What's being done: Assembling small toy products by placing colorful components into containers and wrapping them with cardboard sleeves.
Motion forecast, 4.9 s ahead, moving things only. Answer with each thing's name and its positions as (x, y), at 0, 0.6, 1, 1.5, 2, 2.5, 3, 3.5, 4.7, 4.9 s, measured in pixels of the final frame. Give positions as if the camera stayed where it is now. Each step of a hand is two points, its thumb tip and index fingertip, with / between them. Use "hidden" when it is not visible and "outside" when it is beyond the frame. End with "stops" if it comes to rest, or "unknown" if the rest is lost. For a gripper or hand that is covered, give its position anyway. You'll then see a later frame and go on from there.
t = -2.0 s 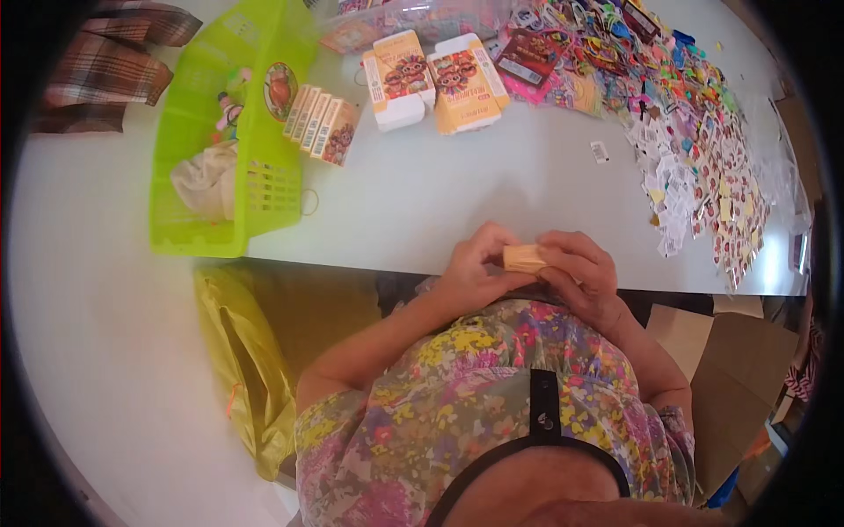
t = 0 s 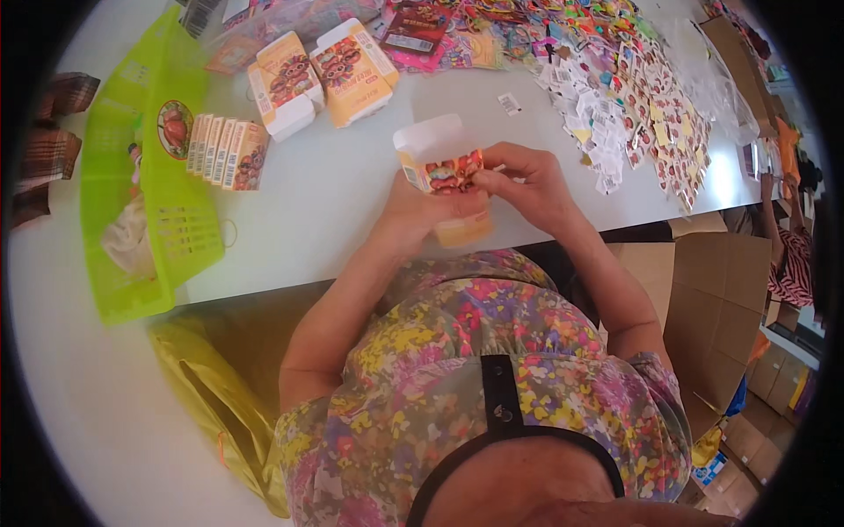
orange printed toy box: (448, 187) (470, 205) (471, 231) (475, 233) (472, 237) (455, 159) (474, 149) (460, 142) (464, 137) (485, 152)
dark red foil packet: (415, 29) (415, 29) (415, 29) (415, 29) (415, 29) (415, 29) (415, 29) (415, 29) (526, 50) (508, 110)
left hand: (479, 198)/(472, 159) (474, 206)/(450, 154) (463, 209)/(459, 192) (457, 194)/(453, 183) (447, 215)/(450, 216) (492, 195)/(450, 115) (487, 183)/(455, 119) (488, 173)/(439, 118) (493, 161)/(451, 108) (492, 187)/(475, 119)
right hand: (478, 179)/(471, 166) (489, 188)/(488, 155) (483, 201)/(482, 199) (491, 202)/(485, 195) (492, 221)/(486, 215) (535, 138)/(540, 131) (576, 105)/(578, 103) (505, 56)/(502, 49) (553, 52)/(559, 72) (525, 105)/(525, 114)

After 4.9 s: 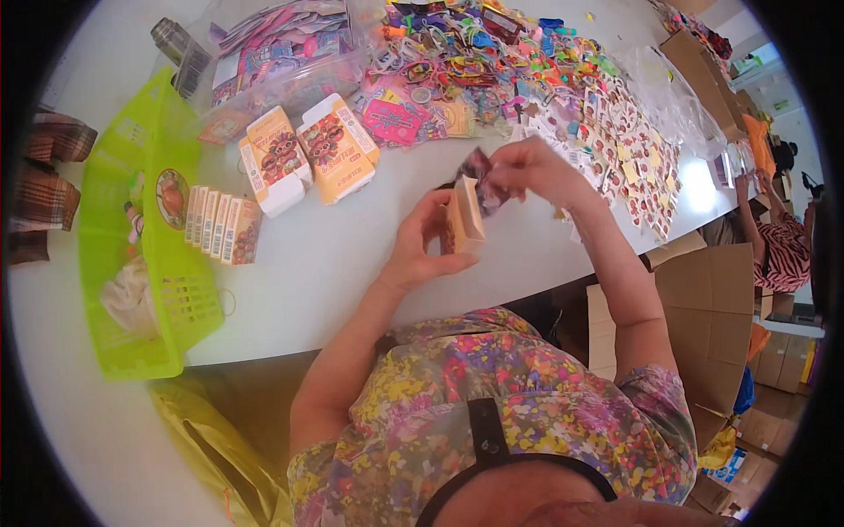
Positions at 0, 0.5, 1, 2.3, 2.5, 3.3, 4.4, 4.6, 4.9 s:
orange printed toy box: (462, 220) (470, 225) (468, 222) (453, 218) (452, 214) (443, 223) (444, 213) stops
dark red foil packet: (480, 180) (480, 172) (480, 172) (480, 172) (480, 172) (446, 157) (461, 182) stops
pink and blue picture card: (392, 121) (392, 121) (398, 127) (490, 198) (479, 196) (471, 195) hidden hidden hidden
left hand: (471, 254)/(451, 189) (486, 263)/(472, 196) (484, 258)/(464, 190) (473, 235)/(445, 187) (474, 229)/(440, 185) (469, 242)/(433, 190) (464, 222)/(424, 187) stops
right hand: (496, 170)/(496, 178) (407, 140)/(394, 112) (433, 141)/(421, 128) (491, 186)/(492, 175) (483, 185)/(477, 174) (432, 123)/(419, 126) (486, 202)/(480, 181) (474, 201)/(475, 182) (476, 185)/(472, 174)

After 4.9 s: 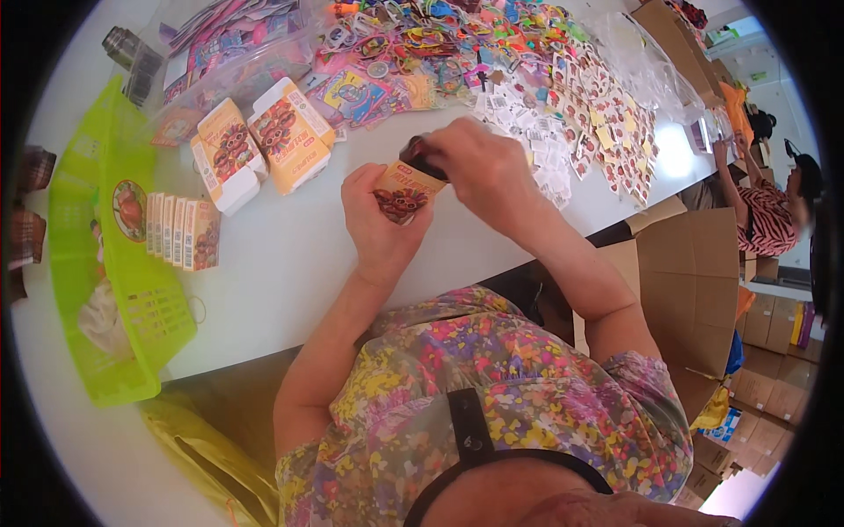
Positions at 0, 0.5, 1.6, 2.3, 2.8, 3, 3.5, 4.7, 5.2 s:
orange printed toy box: (405, 191) (392, 202) (438, 196) (416, 200) (430, 196) (424, 193) (399, 192) (395, 177) (392, 180)
pink and blue picture card: hidden (411, 165) (456, 164) (438, 172) (458, 165) (441, 158) (414, 163) (407, 141) (404, 144)
pink plastic looped toy: hidden hidden hidden hidden hidden hidden hidden (451, 82) (464, 134)
left hand: (424, 200)/(384, 168) (424, 207)/(379, 170) (454, 211)/(423, 164) (448, 213)/(407, 164) (457, 207)/(413, 163) (454, 203)/(408, 164) (433, 198)/(379, 162) (431, 184)/(375, 152) (429, 184)/(371, 158)
right hand: (439, 159)/(434, 147) (422, 190)/(429, 185) (490, 172)/(493, 170) (604, 137)/(602, 141) (543, 137)/(541, 134) (471, 166)/(469, 159) (396, 67)/(398, 56) (493, 63)/(491, 64) (495, 123)/(496, 119)

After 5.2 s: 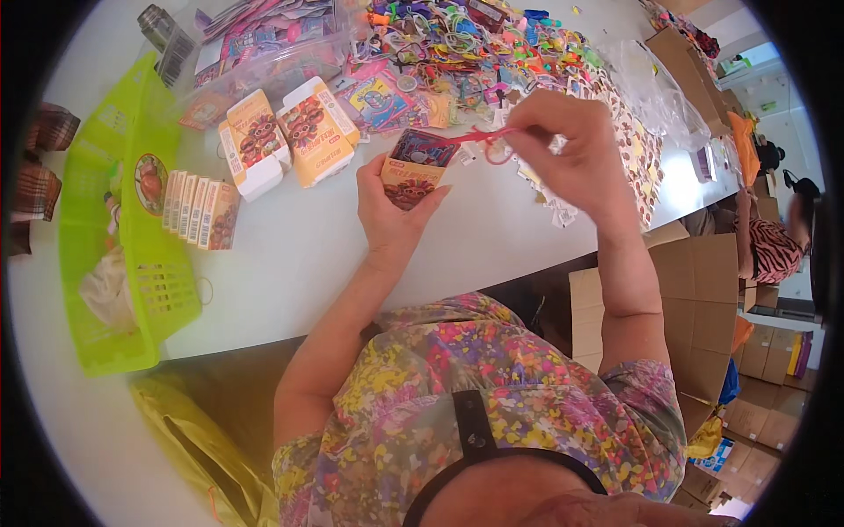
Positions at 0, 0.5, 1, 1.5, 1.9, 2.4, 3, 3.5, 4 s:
orange printed toy box: (410, 182) (419, 183) (416, 180) (416, 181) (413, 182) (473, 241) (436, 207) (434, 230) (417, 223)
pink and blue picture card: (425, 149) (427, 150) (427, 148) (424, 153) (418, 157) (460, 203) (431, 171) (428, 212) (407, 194)
pink plastic looped toy: (484, 141) (448, 153) (435, 147) (427, 153) (423, 157) (454, 169) (477, 202) (489, 192) (503, 180)
left hand: (445, 189)/(392, 160) (448, 192)/(403, 157) (444, 189)/(400, 158) (445, 189)/(401, 161) (444, 189)/(402, 162) (462, 212)/(457, 178) (402, 177)/(391, 159) (451, 270)/(445, 202) (453, 265)/(439, 192)
right hand: (513, 133)/(514, 129) (456, 146)/(452, 138) (449, 134)/(450, 125) (455, 147)/(444, 135) (466, 160)/(444, 145) (460, 147)/(454, 140) (477, 207)/(465, 179) (462, 220)/(456, 198) (515, 169)/(504, 149)

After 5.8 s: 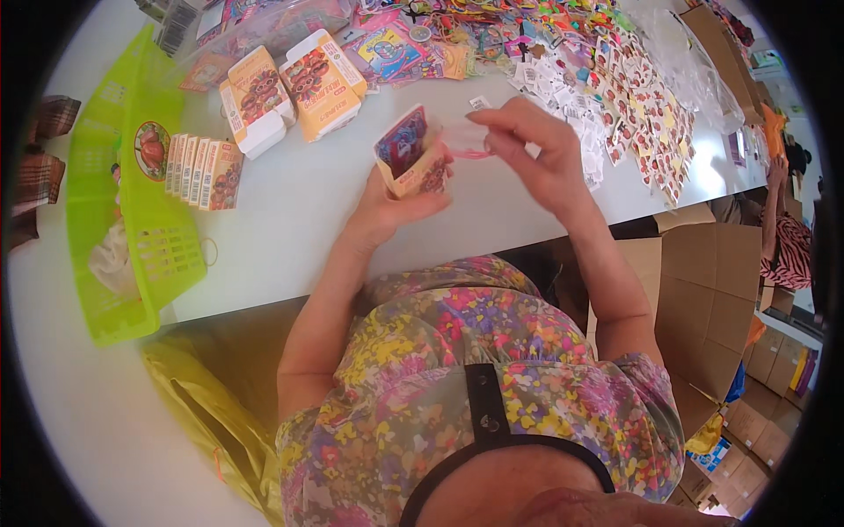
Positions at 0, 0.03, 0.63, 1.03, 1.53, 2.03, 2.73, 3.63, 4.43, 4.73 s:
orange printed toy box: (417, 169) (415, 169) (431, 175) (435, 186) (441, 194) (438, 170) (440, 174) (405, 175) (432, 174) (436, 166)
pink and blue picture card: (401, 141) (399, 141) (420, 151) (434, 168) hidden hidden hidden (407, 150) hidden hidden
pink plastic looped toy: (466, 142) (470, 139) (474, 154) (477, 156) (435, 170) (434, 139) hidden (452, 176) (445, 156) (441, 146)
left hand: (445, 205)/(436, 136) (443, 203)/(435, 136) (455, 206)/(450, 136) (461, 218)/(463, 159) (468, 226)/(469, 176) (457, 198)/(457, 164) (458, 199)/(458, 160) (422, 201)/(443, 161) (456, 200)/(456, 155) (456, 196)/(457, 152)
right hand: (487, 144)/(465, 121) (491, 141)/(472, 120) (471, 134)/(458, 130) (473, 132)/(461, 123) (446, 166)/(461, 153) (474, 136)/(474, 125) (482, 158)/(480, 148) (461, 173)/(442, 160) (472, 157)/(449, 150) (473, 149)/(459, 128)

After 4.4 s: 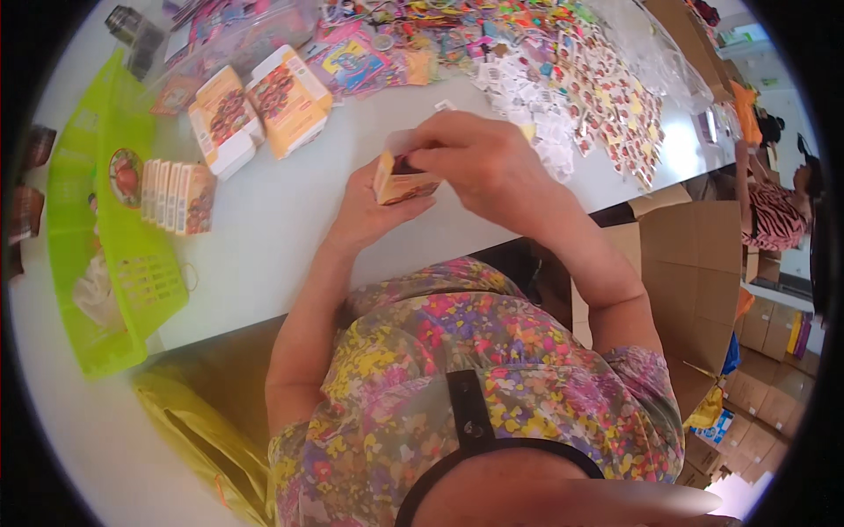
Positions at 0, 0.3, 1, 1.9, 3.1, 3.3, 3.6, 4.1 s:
orange printed toy box: (404, 180) (406, 173) (405, 176) (427, 214) (418, 244) (424, 244) (271, 217) (212, 219)
pink plastic looped toy: (414, 162) (409, 152) (414, 157) (426, 185) hidden hidden hidden hidden
left hand: (428, 205)/(426, 160) (429, 201)/(427, 157) (426, 196)/(422, 157) (424, 227)/(393, 185) (405, 237)/(399, 218) (424, 260)/(416, 233) (272, 219)/(241, 201) (205, 213)/(185, 202)
right hand: (441, 161)/(417, 156) (441, 152)/(425, 133) (420, 194)/(420, 162) (445, 205)/(449, 174) (441, 219)/(435, 214) (454, 241)/(442, 221) (436, 205)/(418, 168) (314, 135)/(297, 118)

